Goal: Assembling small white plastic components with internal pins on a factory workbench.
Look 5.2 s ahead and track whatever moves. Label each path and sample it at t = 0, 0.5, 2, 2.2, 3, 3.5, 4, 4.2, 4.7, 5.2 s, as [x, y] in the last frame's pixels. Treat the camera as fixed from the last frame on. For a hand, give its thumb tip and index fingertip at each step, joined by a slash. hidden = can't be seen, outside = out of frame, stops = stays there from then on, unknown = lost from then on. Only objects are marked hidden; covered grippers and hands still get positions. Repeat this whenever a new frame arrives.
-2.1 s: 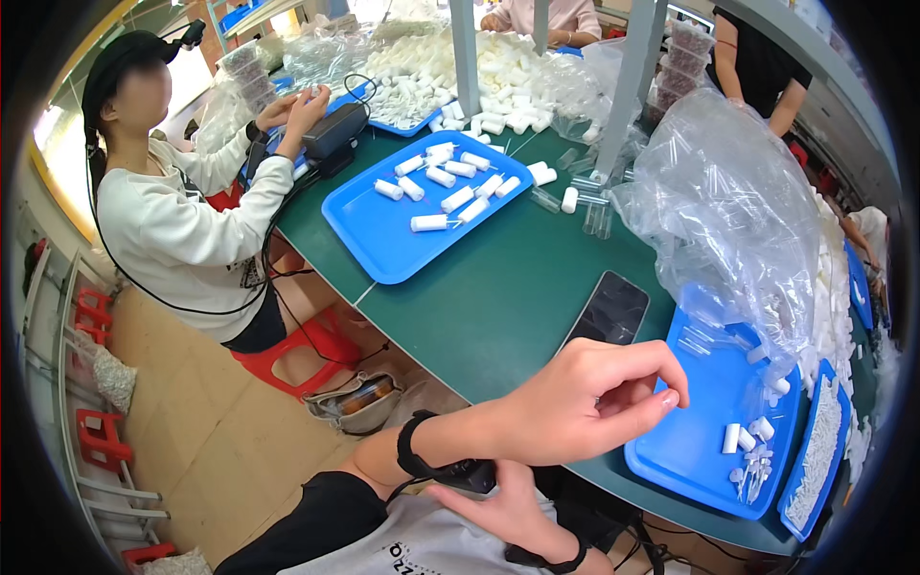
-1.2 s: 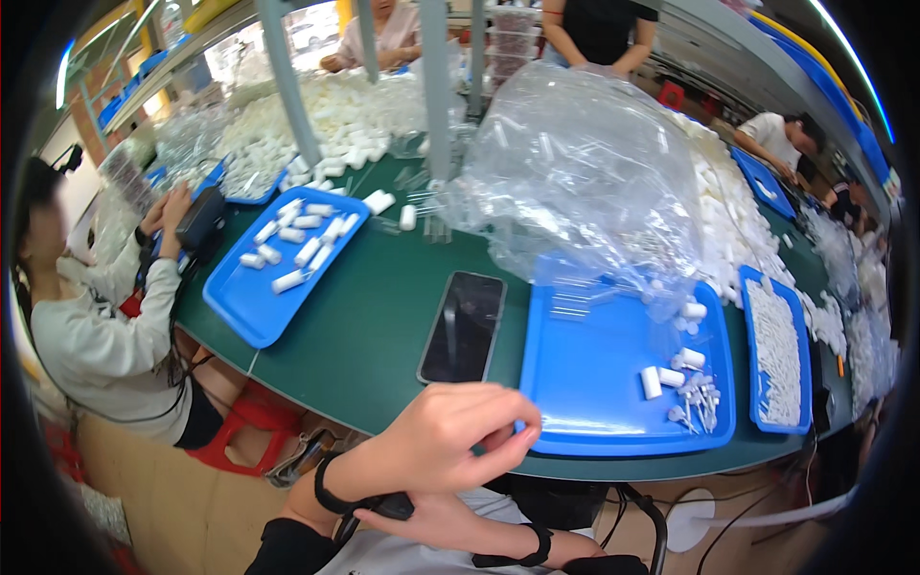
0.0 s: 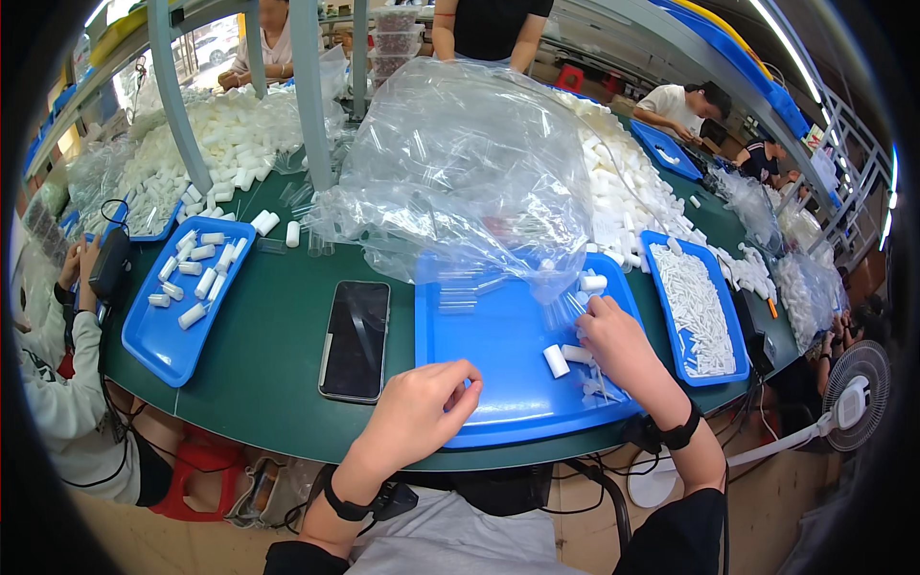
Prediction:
white plastic cylinder: [555, 361] [555, 361] [477, 412] [491, 432] [503, 446] [506, 450] [490, 451] [491, 447] [500, 438] [631, 330]
white pin with round cap and red wire: hidden hidden [548, 436] [520, 430] [517, 434] [518, 438] [500, 437] [506, 437] [519, 427] [630, 326]
left hand: [476, 389]/[473, 383] [479, 393]/[476, 390] [472, 412]/[486, 376] [488, 430]/[502, 395] [496, 443]/[516, 407] [501, 464]/[522, 413] [494, 452]/[497, 402] [495, 454]/[486, 408] [497, 442]/[488, 415] [471, 407]/[470, 382]
right hand: [591, 339]/[586, 329] [592, 352]/[589, 339] [543, 444]/[534, 411] [513, 437]/[511, 405] [499, 447]/[512, 414] [497, 459]/[517, 423] [503, 445]/[498, 418] [509, 448]/[500, 417] [496, 462]/[509, 393] [616, 330]/[619, 322]

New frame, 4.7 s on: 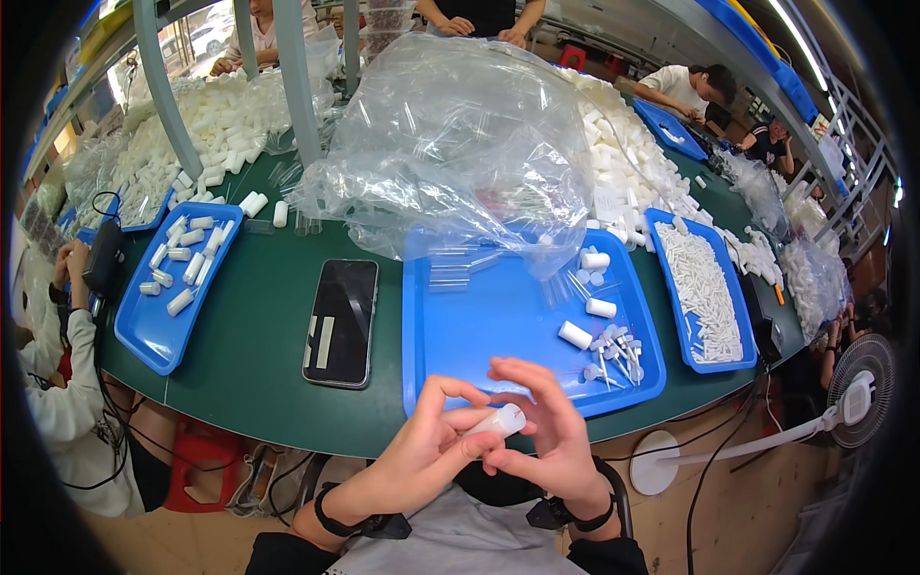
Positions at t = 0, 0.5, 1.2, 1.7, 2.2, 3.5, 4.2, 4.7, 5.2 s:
white plastic cylinder: [493, 427] [633, 311] [637, 297] [520, 470] [528, 456] [498, 440] [486, 441] [482, 432] [467, 436]
white pin with round cap and red wire: [512, 417] [635, 307] [640, 292] [525, 473] [571, 456] [527, 437] [507, 430] [493, 427] [475, 432]
clear plastic tube: hidden hidden hidden [452, 404] hidden [487, 442] [481, 444] [480, 435] [464, 438]
left hand: [488, 433]/[479, 403] [460, 395]/[459, 367] [480, 411]/[485, 368] [465, 413]/[487, 381] [504, 471]/[510, 411] [489, 458]/[490, 427] [478, 447]/[503, 423] [473, 432]/[503, 415] [465, 446]/[500, 420]
right hand: [487, 455]/[501, 379] [619, 311]/[622, 302] [621, 309]/[621, 293] [489, 479]/[482, 457] [503, 489]/[522, 441] [496, 455]/[502, 427] [500, 453]/[474, 415] [489, 440]/[492, 410] [475, 445]/[483, 428]

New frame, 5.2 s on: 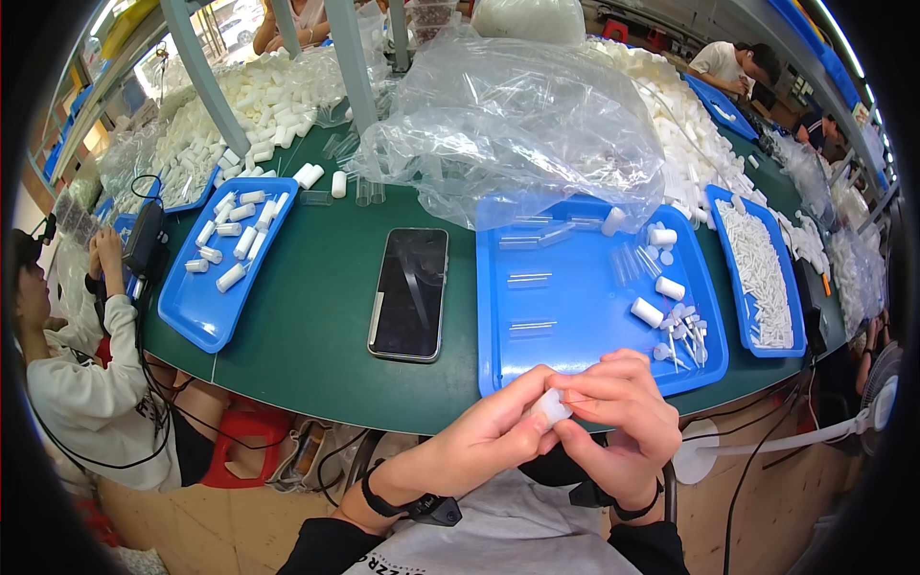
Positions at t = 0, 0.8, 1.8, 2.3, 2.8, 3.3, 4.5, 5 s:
white plastic cylinder: [548, 411] [527, 412] [533, 396] [529, 391] [495, 397] [506, 385] [511, 388] [552, 442]
white pin with round cap and red wire: [556, 407] hidden [538, 387] [535, 368] [495, 392] [506, 377] [517, 378] [559, 436]
clear plastic tube: [545, 414] [524, 416] [531, 401] [527, 398] [495, 400] [505, 391] [509, 392] [549, 444]
left hand: [547, 422]/[579, 395] [534, 390]/[556, 382] [539, 400]/[551, 371] [523, 369]/[571, 357] [506, 398]/[520, 355] [499, 395]/[524, 359] [483, 351]/[511, 295] [584, 470]/[585, 419]
right hand: [554, 422]/[568, 402] [514, 444]/[545, 397] [520, 442]/[564, 371] [591, 414]/[625, 358] [602, 428]/[626, 388] [596, 432]/[606, 408] [574, 445]/[579, 422] [546, 440]/[520, 396]

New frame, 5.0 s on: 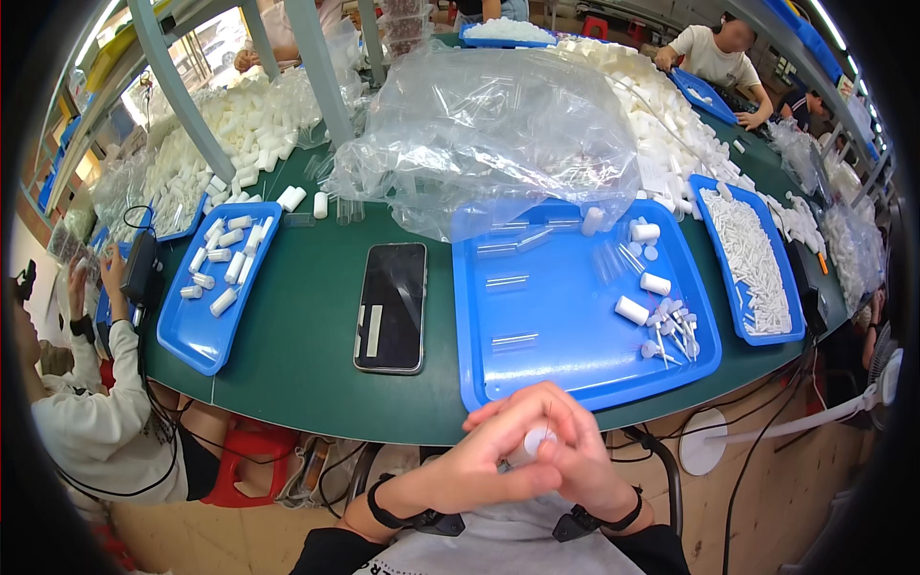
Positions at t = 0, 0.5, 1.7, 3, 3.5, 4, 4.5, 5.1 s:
white plastic cylinder: [532, 447] [514, 483] [529, 449] [524, 448] [546, 455] stops
white pin with round cap and red wire: [539, 441] [516, 481] [542, 430] [539, 425] [560, 435] stops
clear plastic tube: [529, 450] hidden [528, 452] [523, 451] [544, 458] stops
left hand: [560, 475]/[565, 423] [562, 504]/[565, 495] [531, 423]/[567, 401] [551, 477]/[538, 399] [537, 481]/[546, 420] [540, 482]/[547, 420] [545, 500]/[559, 415] [551, 495]/[561, 420]
right hand: [526, 446]/[501, 403] [483, 496]/[453, 440] [532, 430]/[483, 433] [512, 480]/[553, 423] [507, 493]/[566, 428] [510, 485]/[567, 430] [513, 496]/[581, 437] [511, 491]/[575, 436]

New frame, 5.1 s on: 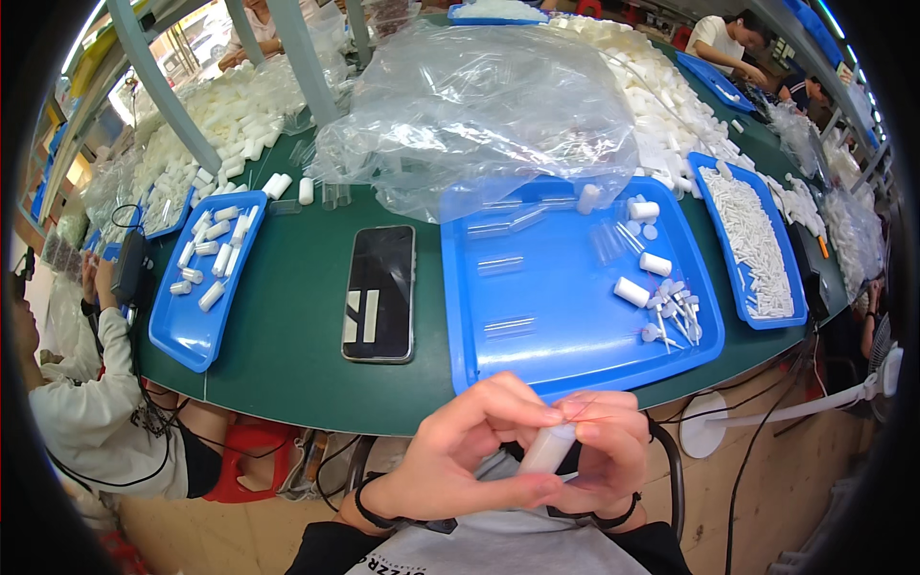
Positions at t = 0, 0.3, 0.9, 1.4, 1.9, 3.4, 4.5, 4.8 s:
white plastic cylinder: [545, 453] [551, 443] [617, 344] [559, 383] [323, 286] [308, 321] [306, 332] [308, 331]
white pin with round cap and red wire: [561, 430] [566, 419] [628, 323] [567, 358] [329, 263] [309, 311] stops
clear plastic tube: [543, 456] [549, 444] [616, 347] [557, 387] [323, 289] [309, 324] [306, 336] [308, 333]
left hand: [548, 493]/[557, 415] [549, 477]/[560, 403] [514, 363]/[514, 349] [547, 394]/[542, 355] [343, 293]/[311, 264] [332, 331]/[302, 318] [286, 357]/[281, 349] [314, 357]/[305, 352]
right hand: [506, 486]/[572, 430] [511, 481]/[578, 424] [599, 372]/[652, 321] [538, 418]/[605, 351] [529, 410]/[549, 374] [347, 485]/[349, 443] unknown

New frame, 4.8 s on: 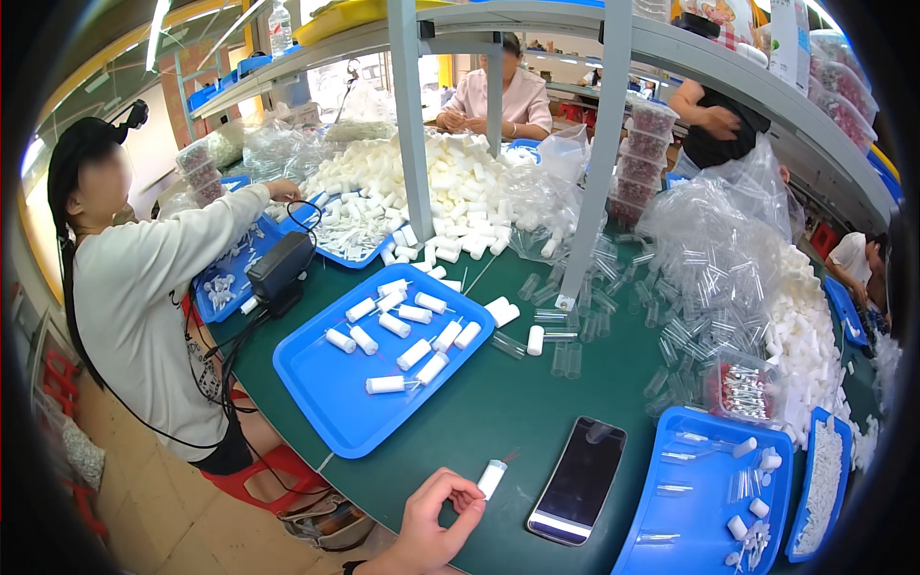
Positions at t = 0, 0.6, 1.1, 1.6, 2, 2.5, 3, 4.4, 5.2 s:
left hand: [482, 503]/[478, 497] [494, 507]/[487, 495] [505, 512]/[496, 485] [509, 516]/[502, 492] [512, 515]/[504, 491] [512, 517]/[505, 492] [508, 514]/[503, 481] [501, 514]/[504, 496] [478, 518]/[501, 491]

